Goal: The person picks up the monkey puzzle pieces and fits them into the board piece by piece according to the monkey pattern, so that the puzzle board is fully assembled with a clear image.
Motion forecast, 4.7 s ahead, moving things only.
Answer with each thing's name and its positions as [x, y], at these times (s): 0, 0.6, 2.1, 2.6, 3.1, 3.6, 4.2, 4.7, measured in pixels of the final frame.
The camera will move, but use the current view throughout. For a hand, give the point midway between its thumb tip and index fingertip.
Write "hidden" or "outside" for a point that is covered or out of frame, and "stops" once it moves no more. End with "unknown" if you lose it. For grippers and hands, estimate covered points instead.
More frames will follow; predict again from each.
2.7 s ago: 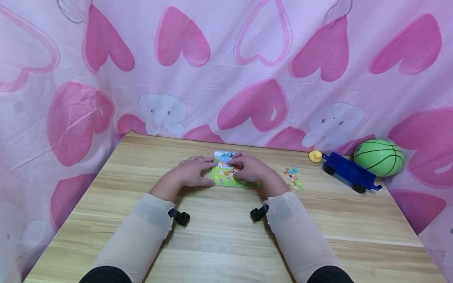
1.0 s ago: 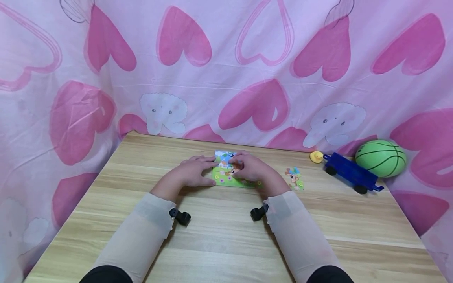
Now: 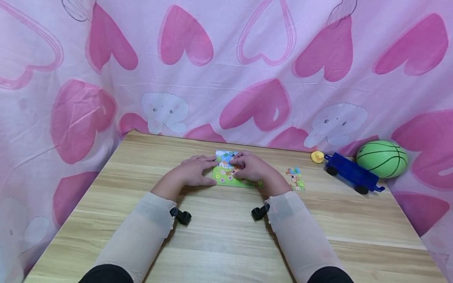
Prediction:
blue and green puzzle piece with tree: [294, 171] [294, 171] [294, 171] [294, 171] [293, 170] [293, 169] [291, 167] [267, 165]
right hand: [231, 169] [230, 168] [293, 165] [294, 170] [292, 171] [291, 169] [289, 168] [267, 162]

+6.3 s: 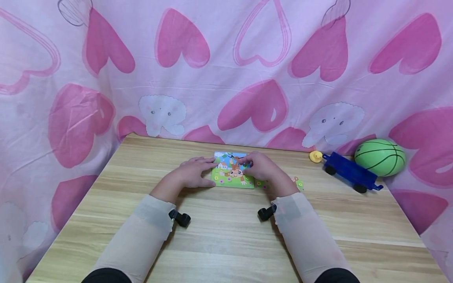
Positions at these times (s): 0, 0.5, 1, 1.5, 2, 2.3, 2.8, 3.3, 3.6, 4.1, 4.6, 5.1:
green corner puzzle piece with flowers: [260, 184] [260, 184] [260, 184] [260, 184] [260, 184] [260, 184] [260, 184] [262, 182] [262, 179] [252, 176] [227, 176] [221, 175]
right hand: [241, 169] [241, 169] [240, 169] [240, 170] [244, 170] [250, 165] [264, 179] [263, 182] [264, 180] [255, 171] [229, 170] [221, 171]

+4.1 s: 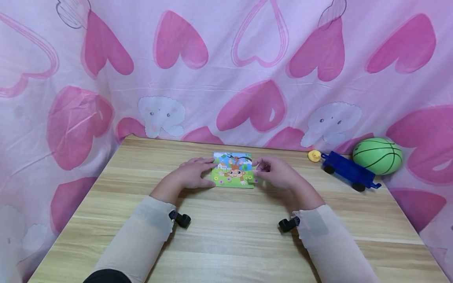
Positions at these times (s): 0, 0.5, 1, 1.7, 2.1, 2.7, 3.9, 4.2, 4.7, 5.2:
green corner puzzle piece with flowers: [251, 176] [226, 176] [220, 176] [219, 176] [218, 178] stops
right hand: [254, 171] [229, 170] [220, 171] [219, 177] [220, 177] [219, 177] [222, 176] [233, 166] [273, 168] [280, 183]

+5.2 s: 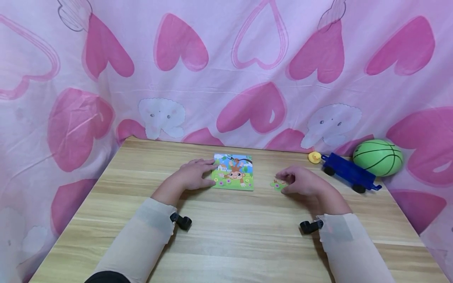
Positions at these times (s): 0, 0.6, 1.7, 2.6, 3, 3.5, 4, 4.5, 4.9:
green edge puzzle piece with grass: [280, 186] [278, 184] [235, 176] [230, 179] [230, 181] stops
right hand: [280, 184] [279, 185] [237, 175] [230, 180] [230, 181] [229, 182] [231, 181] [253, 164] [283, 168]

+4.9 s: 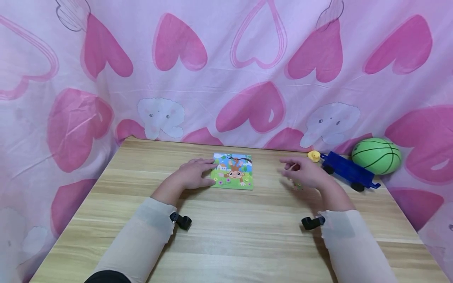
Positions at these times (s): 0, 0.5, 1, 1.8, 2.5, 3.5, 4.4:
green corner puzzle piece with monkey arm: [297, 185] [296, 183] [297, 183] [277, 180] [247, 175] [245, 179] [246, 181]
right hand: [282, 167] [297, 181] [296, 184] [281, 178] [248, 172] [245, 179] [244, 180]

